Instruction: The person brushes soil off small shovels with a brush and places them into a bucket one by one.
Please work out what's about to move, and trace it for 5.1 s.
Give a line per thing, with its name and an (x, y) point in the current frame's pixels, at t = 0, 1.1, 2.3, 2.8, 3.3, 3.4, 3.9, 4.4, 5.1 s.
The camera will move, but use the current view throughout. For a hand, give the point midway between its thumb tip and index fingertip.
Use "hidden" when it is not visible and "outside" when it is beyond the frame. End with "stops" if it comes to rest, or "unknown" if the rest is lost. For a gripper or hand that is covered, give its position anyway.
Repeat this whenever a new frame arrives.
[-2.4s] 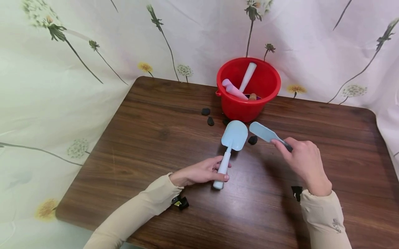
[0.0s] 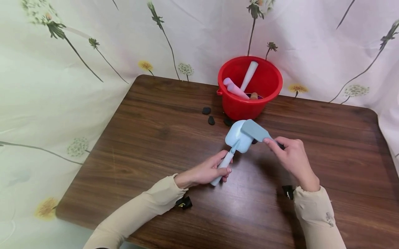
light blue small shovel with white handle: (233, 150) (234, 152) (236, 156) (232, 153) (237, 157) stops
gray-blue cleaning brush: (262, 135) (256, 134) (259, 132) (246, 148) (261, 132) (254, 140) (242, 149) (261, 132) (243, 147)
left hand: (223, 167) (223, 169) (226, 175) (227, 170) (228, 177) (228, 176) (224, 175) (222, 175) (224, 172)
right hand: (259, 147) (254, 146) (256, 146) (244, 159) (257, 147) (251, 150) (242, 157) (261, 145) (243, 156)

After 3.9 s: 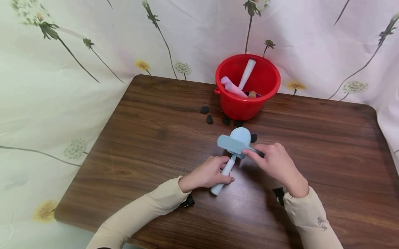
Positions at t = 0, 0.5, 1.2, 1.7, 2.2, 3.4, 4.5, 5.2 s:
light blue small shovel with white handle: (234, 157) (233, 157) (234, 155) (234, 156) (233, 156) (225, 152) (232, 153) (228, 143)
gray-blue cleaning brush: (241, 148) (259, 131) (241, 146) (260, 133) (243, 149) (242, 148) (241, 146) (254, 136)
left hand: (223, 175) (221, 175) (222, 171) (224, 173) (225, 169) (221, 164) (221, 165) (219, 159)
right hand: (240, 156) (259, 144) (241, 155) (258, 146) (245, 160) (242, 158) (240, 155) (254, 147)

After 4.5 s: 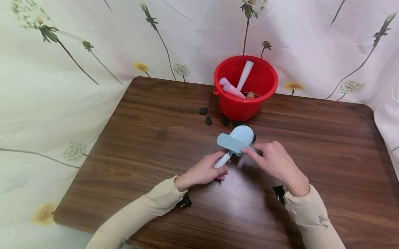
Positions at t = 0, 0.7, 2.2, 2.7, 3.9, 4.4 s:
light blue small shovel with white handle: (231, 153) (227, 143) (228, 117) (234, 94) (247, 88) (247, 88)
gray-blue cleaning brush: (240, 147) (252, 136) (270, 134) (273, 136) (286, 143) (285, 149)
left hand: (220, 166) (218, 159) (209, 126) (216, 103) (215, 96) (199, 115)
right hand: (238, 155) (252, 147) (269, 145) (273, 148) (286, 148) (284, 156)

